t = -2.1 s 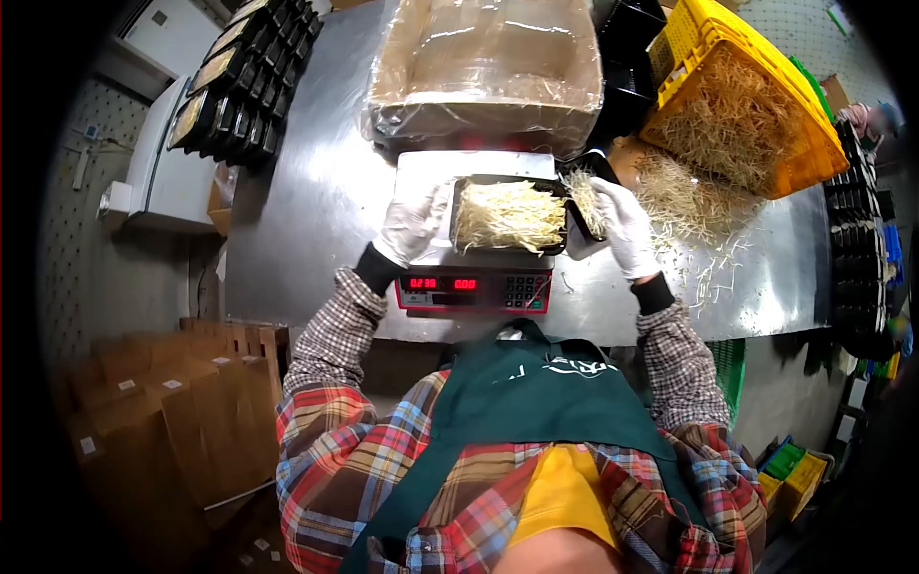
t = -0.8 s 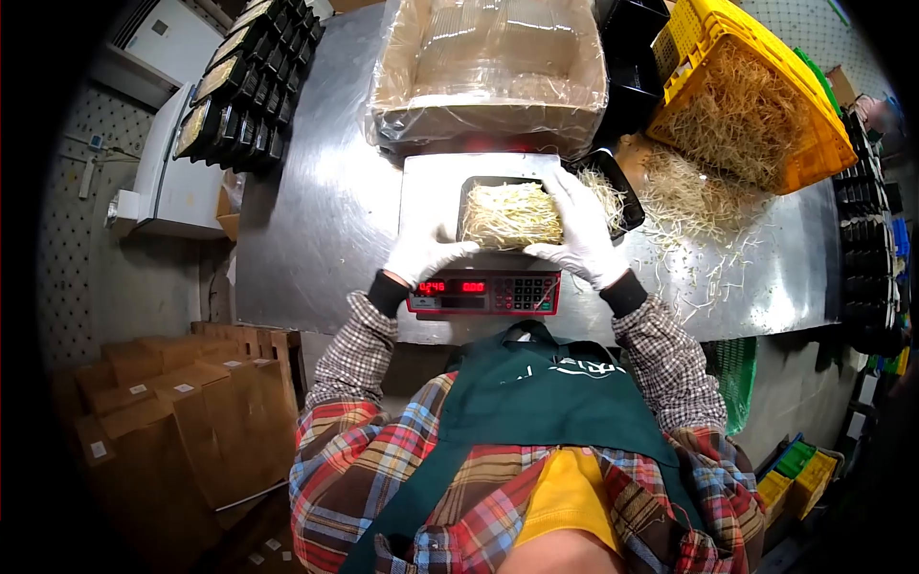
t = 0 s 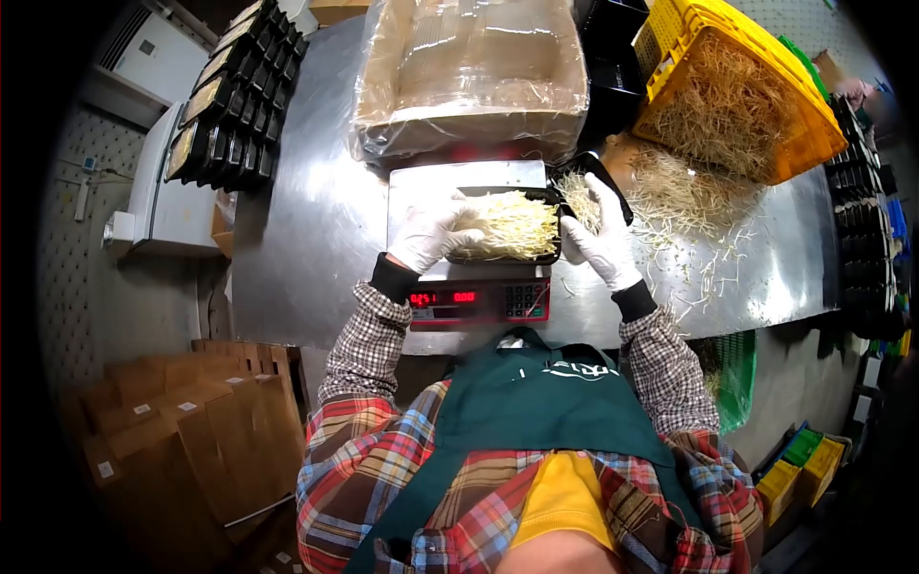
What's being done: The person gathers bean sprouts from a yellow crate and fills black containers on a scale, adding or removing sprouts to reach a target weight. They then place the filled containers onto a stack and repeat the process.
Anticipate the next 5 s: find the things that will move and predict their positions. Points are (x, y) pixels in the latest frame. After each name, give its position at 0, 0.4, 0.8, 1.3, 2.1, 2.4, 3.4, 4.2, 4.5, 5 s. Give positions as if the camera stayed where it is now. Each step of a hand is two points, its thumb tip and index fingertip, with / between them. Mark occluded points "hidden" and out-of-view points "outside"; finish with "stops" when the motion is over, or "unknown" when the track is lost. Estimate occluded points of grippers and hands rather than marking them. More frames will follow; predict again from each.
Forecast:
black tray of bean sprouts: (504, 225) (504, 225) (504, 225) (504, 225) (504, 225) (504, 225) (509, 229) (403, 231) (312, 230) (306, 230)
clear plastic lid: hidden hidden hidden (465, 86) (520, 194) (504, 211) (509, 228) (400, 230) (310, 229) (304, 228)
left hand: (477, 239)/(471, 222) (416, 100)/(409, 103) (483, 100)/(452, 65) (443, 66)/(442, 70) (485, 203)/(484, 175) (464, 186)/(464, 145) (485, 202)/(465, 173) (359, 265)/(358, 262) (289, 254)/(288, 253) (296, 204)/(283, 191)
right hand: (564, 223)/(590, 179) (543, 232)/(573, 178) (639, 266)/(659, 244) (621, 205)/(633, 175) (596, 193)/(612, 157) (559, 194)/(550, 182) (541, 220)/(554, 209) (458, 246)/(464, 198) (546, 219)/(551, 198) (619, 224)/(619, 220)

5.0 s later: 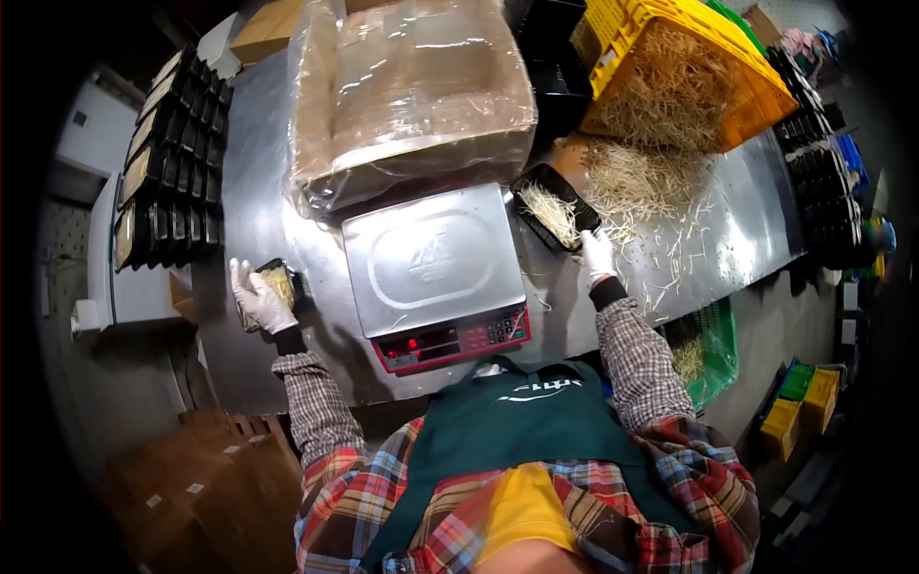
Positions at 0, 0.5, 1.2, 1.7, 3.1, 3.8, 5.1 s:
black tray of bean sprouts: (554, 210) (452, 270) (466, 260) stops
handful of bean sprouts: hidden hidden (626, 175) (638, 201) (456, 281) (471, 258) (471, 258)
left hand: (253, 277)/(236, 266) (397, 268)/(364, 240) (624, 194)/(612, 147) (609, 213)/(615, 184) (419, 273)/(395, 246) (455, 286)/(440, 242) (623, 155)/(607, 137)
right hand: (582, 229)/(581, 224) (515, 266)/(511, 218) (636, 192)/(624, 144) (668, 183)/(664, 173) (483, 264)/(435, 239) (549, 212)/(539, 203) (679, 130)/(689, 106)

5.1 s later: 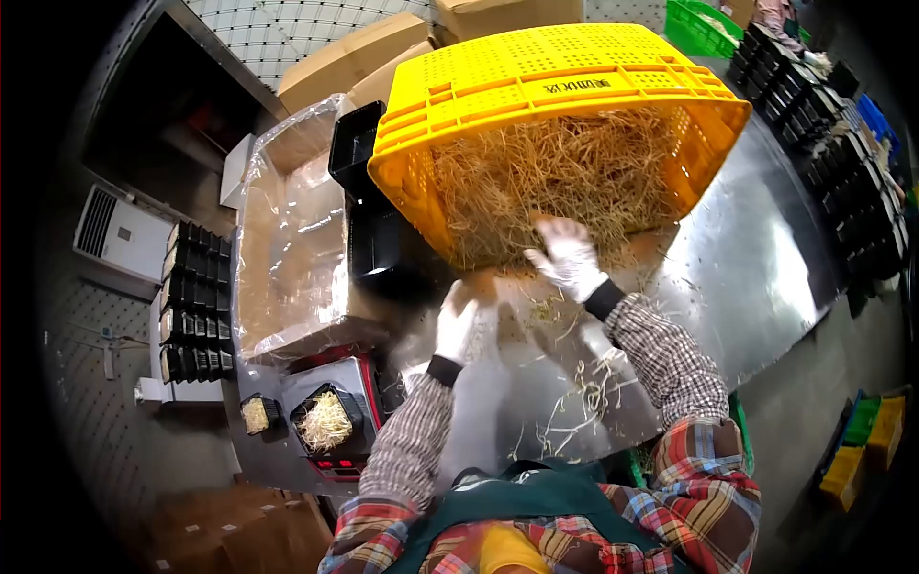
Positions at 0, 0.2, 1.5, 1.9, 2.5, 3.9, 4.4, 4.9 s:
large clump of bean sprouts: (495, 222) (473, 206) (472, 229) (512, 327) (498, 362) stops
handful of bean sprouts: hidden hidden hidden hidden hidden (496, 432) (522, 415) (469, 423)
left hand: (472, 303)/(458, 283) (487, 246)/(482, 239) (474, 237)/(478, 218) (481, 359)/(495, 350) (482, 352)/(489, 323) (487, 461)/(465, 411) (465, 435)/(468, 427) (458, 467)/(436, 446)
right hand: (532, 253)/(537, 213) (488, 231)/(486, 180) (511, 214)/(477, 186) (524, 290)/(505, 241) (538, 381)/(530, 325) (528, 443)/(494, 404) (548, 401)/(547, 393) (491, 445)/(475, 392)

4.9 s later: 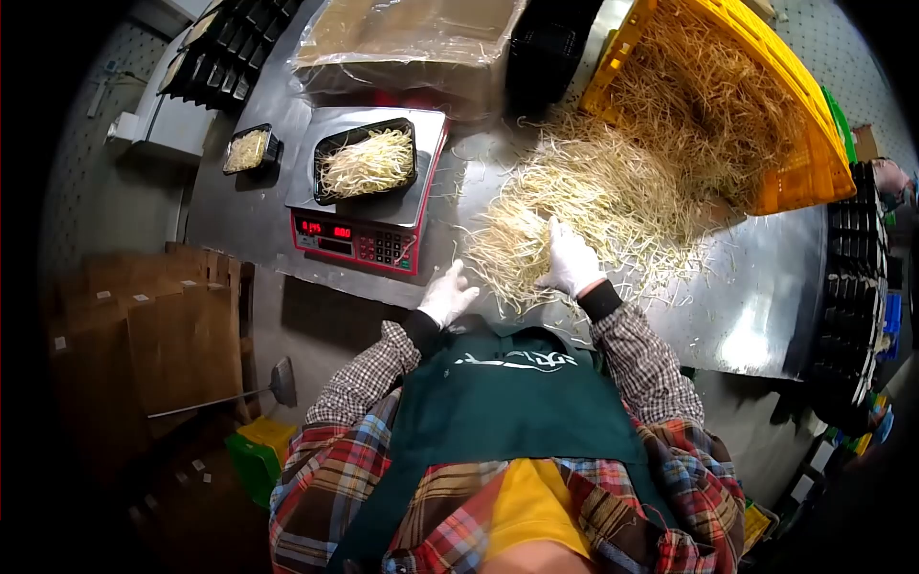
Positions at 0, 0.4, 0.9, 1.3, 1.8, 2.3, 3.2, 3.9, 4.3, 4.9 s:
handful of bean sprouts: (524, 247) (508, 221) (514, 223) (417, 150) (370, 166) (380, 159) stops
small tuft of bean sprouts: hidden hidden hidden hidden hidden hidden (486, 139) (550, 33) stops
left hand: (474, 292)/(457, 260) (477, 270)/(468, 251) (369, 163)/(375, 139) (301, 140)/(323, 130) (362, 180)/(356, 126) (305, 166)/(312, 118) (368, 182)/(364, 131) (319, 200)/(319, 125) (355, 185)/(349, 121) (372, 172)/(370, 126)
right hand: (536, 281)/(555, 218) (520, 251)/(528, 195) (521, 240)/(527, 201) (414, 172)/(396, 122) (361, 153)/(354, 133) (374, 165)/(350, 110) (479, 136)/(477, 132) (544, 18)/outside (371, 176)/(360, 117) (413, 172)/(405, 133)

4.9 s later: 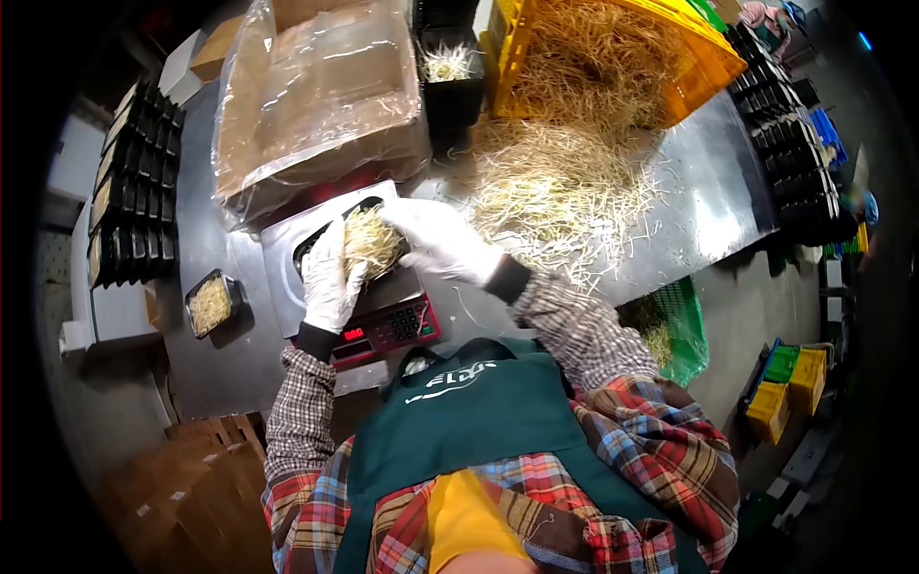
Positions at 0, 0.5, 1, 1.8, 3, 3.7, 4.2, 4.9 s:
black tray of bean sprouts: (355, 247) (355, 247) (355, 247) (355, 247) (355, 247) (347, 256) (343, 283) (341, 251)
handful of bean sprouts: (366, 240) (366, 240) (366, 240) (366, 240) (366, 240) (357, 248) (355, 273) (351, 241)
left hand: (364, 264)/(339, 223) (387, 259)/(354, 214) (534, 234)/(540, 199) (329, 255)/(318, 233) (340, 259)/(332, 239) (366, 276)/(336, 223) (361, 297)/(330, 250) (354, 259)/(325, 221)
right hand: (412, 245)/(392, 213) (568, 219)/(568, 201) (599, 206)/(595, 200) (346, 244)/(310, 228) (352, 258)/(334, 233) (399, 246)/(394, 238) (314, 229)/(303, 226) (354, 312)/(335, 306)

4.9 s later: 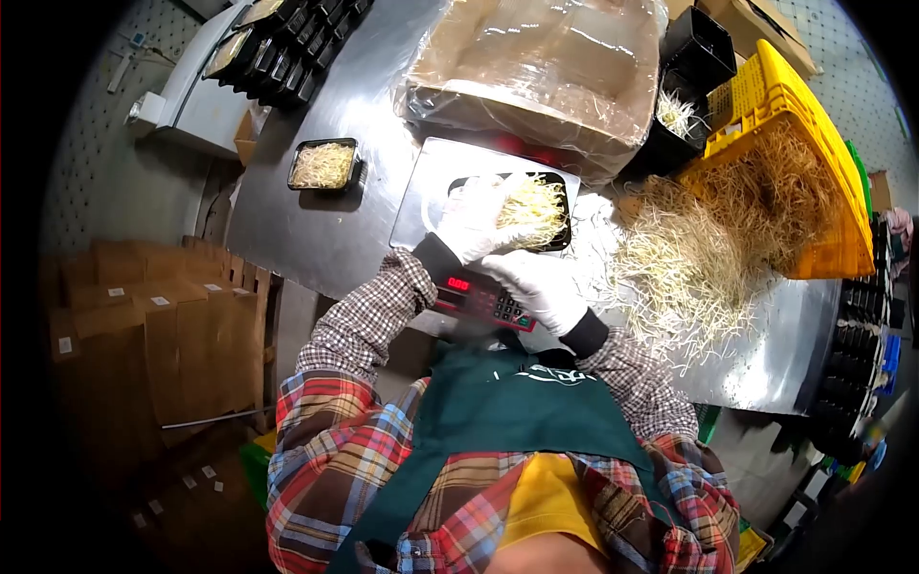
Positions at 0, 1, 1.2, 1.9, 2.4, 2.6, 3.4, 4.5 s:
clear plastic lid: hidden hidden hidden hidden (539, 87) (580, 74) (508, 203) (514, 216)
left hand: (526, 230)/(518, 178) (513, 200)/(506, 191) (511, 202)/(509, 180) (429, 211)/(419, 174) (459, 240)/(440, 209) (445, 237)/(421, 196) (498, 204)/(486, 168) (509, 202)/(499, 179)
right hand: (503, 278)/(493, 262) (511, 202)/(510, 190) (517, 198)/(516, 184) (556, 101)/(560, 65) (544, 57)/(539, 51) (602, 39)/(594, 24) (549, 176)/(541, 162) (555, 202)/(565, 193)

